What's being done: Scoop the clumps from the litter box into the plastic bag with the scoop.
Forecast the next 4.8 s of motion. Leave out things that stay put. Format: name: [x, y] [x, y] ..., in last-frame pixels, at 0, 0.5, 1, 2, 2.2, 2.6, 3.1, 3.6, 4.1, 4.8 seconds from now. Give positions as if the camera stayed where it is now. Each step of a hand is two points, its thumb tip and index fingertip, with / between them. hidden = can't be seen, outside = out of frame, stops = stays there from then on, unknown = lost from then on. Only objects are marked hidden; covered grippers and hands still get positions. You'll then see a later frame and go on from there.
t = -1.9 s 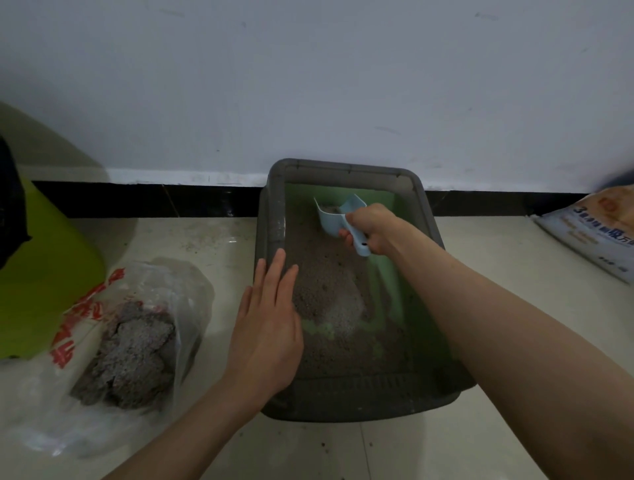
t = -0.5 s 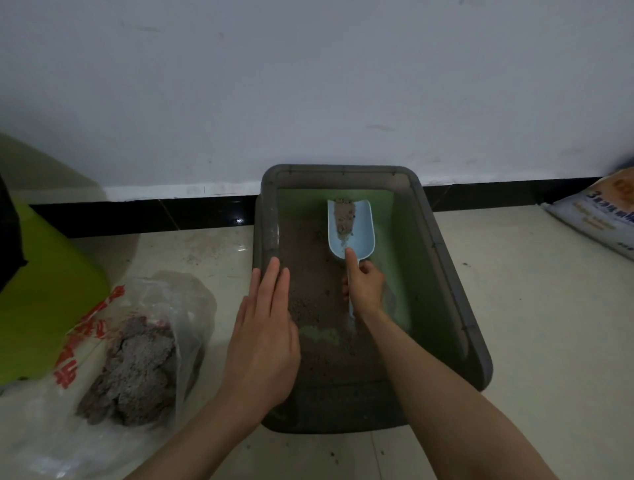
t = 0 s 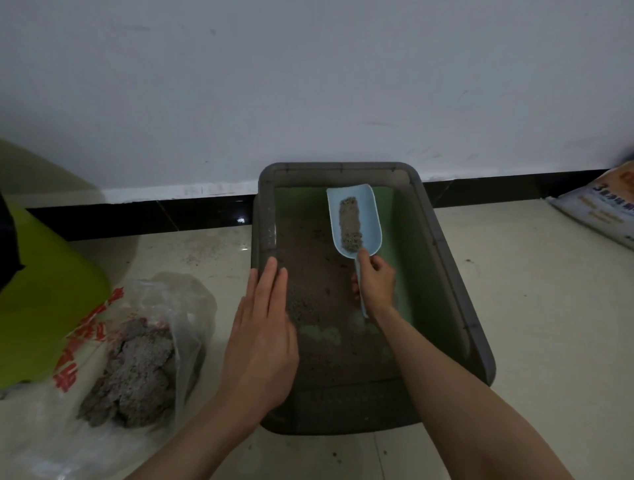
light blue litter scoop: [355, 228] [351, 219] [155, 369] [392, 269] [405, 323] [398, 343] [325, 331] [322, 339] [351, 318] [323, 337]
left hand: [287, 313]/[281, 261] [286, 306]/[266, 260] [49, 408]/[14, 380] [269, 338]/[257, 291] [293, 294]/[267, 254] [286, 292]/[265, 252] stops
right hand: [362, 250]/[355, 265] [372, 249]/[363, 272] [190, 365]/[212, 402] [416, 274]/[436, 302] [416, 298]/[437, 313] [397, 318]/[412, 319] [348, 317]/[368, 323] [348, 327]/[366, 337] [374, 326]/[383, 344] [353, 338]/[355, 342]

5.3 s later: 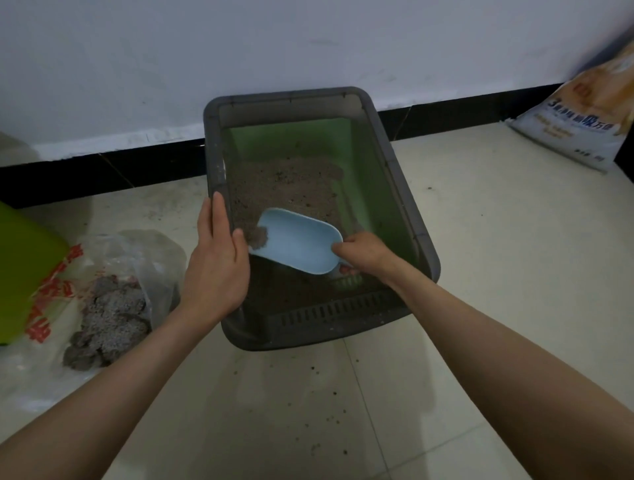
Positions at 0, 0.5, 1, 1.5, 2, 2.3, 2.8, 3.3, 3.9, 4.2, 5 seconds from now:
light blue litter scoop: [300, 242] [315, 237] [282, 199] [274, 213] [286, 190] [315, 193] [320, 258] [317, 250] [315, 244] [298, 231] [247, 181]
left hand: [241, 224]/[216, 188] [241, 225]/[215, 189] [240, 224]/[214, 188] [242, 223]/[216, 186] [241, 224]/[215, 186] [240, 224]/[214, 187] [239, 224]/[214, 188] [239, 223]/[213, 187] [238, 223]/[213, 187] [238, 224]/[212, 186] [162, 237]/[152, 207]
right hand: [335, 247]/[336, 259] [343, 240]/[351, 251] [307, 204]/[308, 197] [297, 225]/[299, 232] [314, 222]/[310, 231] [336, 215]/[334, 227] [340, 267]/[341, 270] [337, 259]/[338, 261] [335, 255]/[338, 252] [318, 244]/[323, 244] [294, 212]/[291, 227]

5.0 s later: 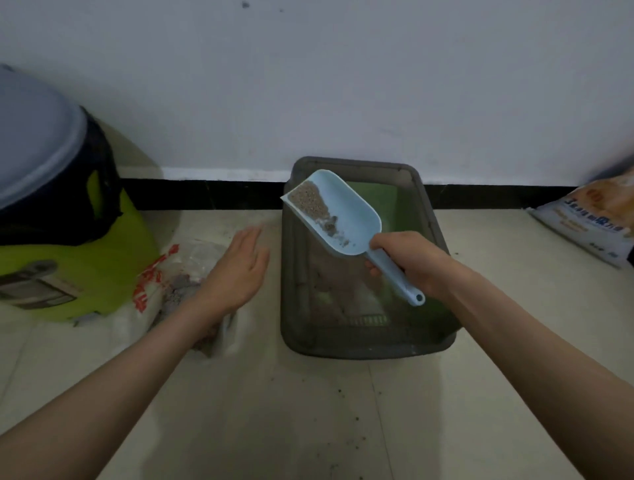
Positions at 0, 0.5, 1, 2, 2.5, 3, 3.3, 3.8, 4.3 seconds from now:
light blue litter scoop: [338, 217] [167, 302] [193, 257] [354, 229] [343, 224] [355, 218] [373, 217] [323, 234] [157, 312]
clear plastic bag with red print: [185, 297] [183, 308] [191, 305] [187, 305] [187, 305] [187, 305] [187, 305] [187, 305] [179, 309]
left hand: [266, 245]/[259, 223] [140, 332]/[118, 306] [142, 313]/[134, 293] [317, 241]/[300, 211] [318, 242]/[303, 210] [318, 241]/[303, 210] [317, 239]/[303, 209] [236, 223]/[222, 199] [147, 336]/[110, 314]
right hand: [368, 244]/[362, 255] [230, 285]/[240, 283] [257, 249]/[266, 255] [355, 242]/[352, 251] [344, 242]/[337, 251] [357, 248]/[348, 252] [374, 250]/[364, 254] [348, 256]/[336, 267] [214, 290]/[221, 283]

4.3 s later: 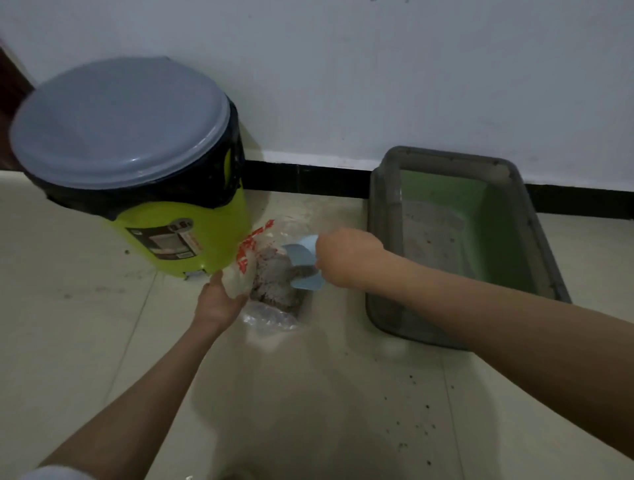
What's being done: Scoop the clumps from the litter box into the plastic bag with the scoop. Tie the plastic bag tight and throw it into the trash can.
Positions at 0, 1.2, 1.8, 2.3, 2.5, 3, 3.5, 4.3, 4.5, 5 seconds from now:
light blue litter scoop: [305, 262] [355, 261] [331, 271] [309, 263] stops
left hand: [248, 295]/[218, 272] [259, 300]/[237, 275] [260, 296]/[250, 292] [236, 282]/[240, 287] [231, 269]/[235, 274] [204, 226]/[208, 231] [194, 224]/[200, 231] [185, 226]/[176, 247] [204, 211]/[188, 237] [225, 214]/[223, 184]
right hand: [322, 258]/[324, 254] [339, 283]/[348, 286] [334, 318]/[335, 316] [316, 247]/[337, 259] [297, 248]/[300, 259] [303, 249]/[305, 260] [291, 253]/[286, 237] [309, 257]/[328, 253] [309, 194]/[313, 204] [274, 199]/[296, 154]

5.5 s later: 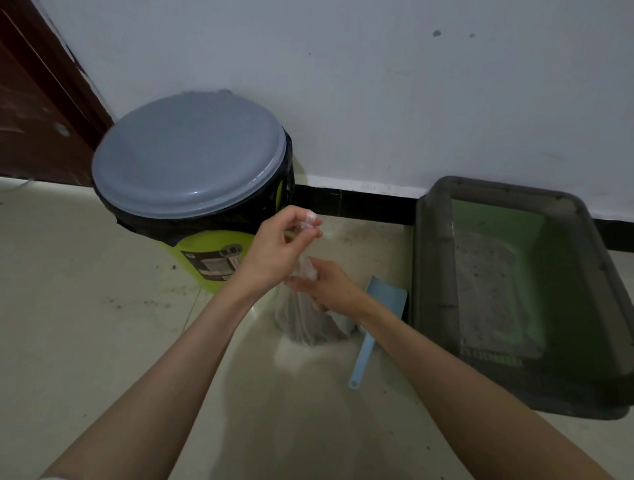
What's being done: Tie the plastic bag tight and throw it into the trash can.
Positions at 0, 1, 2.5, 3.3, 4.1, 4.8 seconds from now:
left hand: [316, 228]/[322, 223] [320, 265]/[320, 263] [316, 245]/[336, 264] [251, 304]/[244, 301] [277, 238]/[278, 248] [292, 239]/[303, 246]
right hand: [289, 279]/[288, 276] [334, 254]/[344, 274] [340, 253]/[339, 255] [364, 283]/[361, 284] [332, 262]/[332, 251] [299, 290]/[301, 278]

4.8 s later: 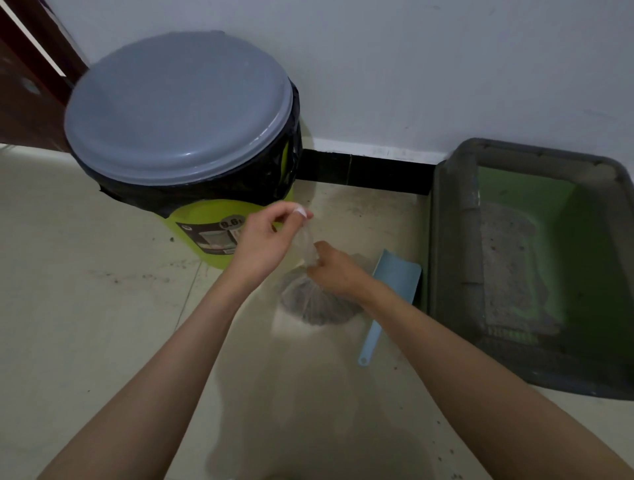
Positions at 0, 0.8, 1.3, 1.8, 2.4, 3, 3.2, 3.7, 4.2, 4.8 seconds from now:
clear plastic bag with red print: [319, 296] [324, 291] [331, 300] [330, 299] [328, 301] [329, 298] [329, 298] [325, 299] [314, 301] [299, 268]
left hand: [300, 209]/[312, 217] [298, 256]/[307, 271] [344, 273]/[346, 267] [332, 268]/[334, 269] [332, 264]/[336, 264] [320, 278]/[321, 281] [317, 278]/[318, 283] [307, 276]/[310, 272] [192, 225]/[198, 218] [129, 198]/[102, 136]
right hand: [306, 265]/[308, 252] [337, 248]/[331, 261] [346, 274]/[339, 272] [340, 265]/[342, 261] [342, 263]/[340, 264] [361, 266]/[367, 269] [364, 270]/[372, 272] [347, 249]/[347, 268] [310, 227]/[313, 252] [306, 165]/[308, 194]

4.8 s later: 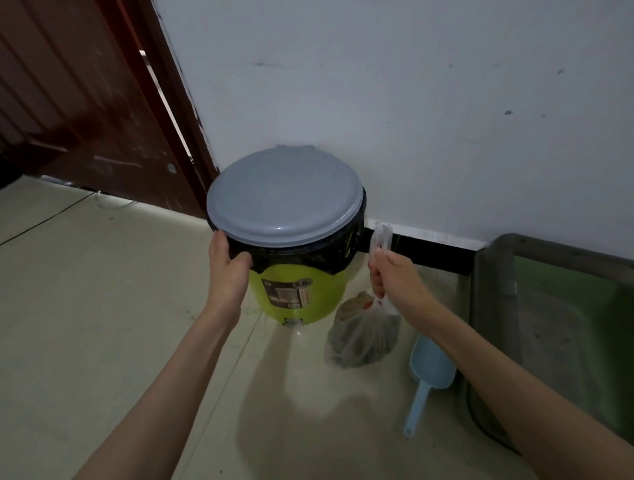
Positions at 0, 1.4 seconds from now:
clear plastic bag with red print: [363, 329] [286, 177]
gray trash can lid: [284, 195] [286, 86]
left hand: [249, 261]/[238, 218] [211, 77]/[197, 47]
right hand: [373, 250]/[375, 273] [294, 89]/[298, 87]

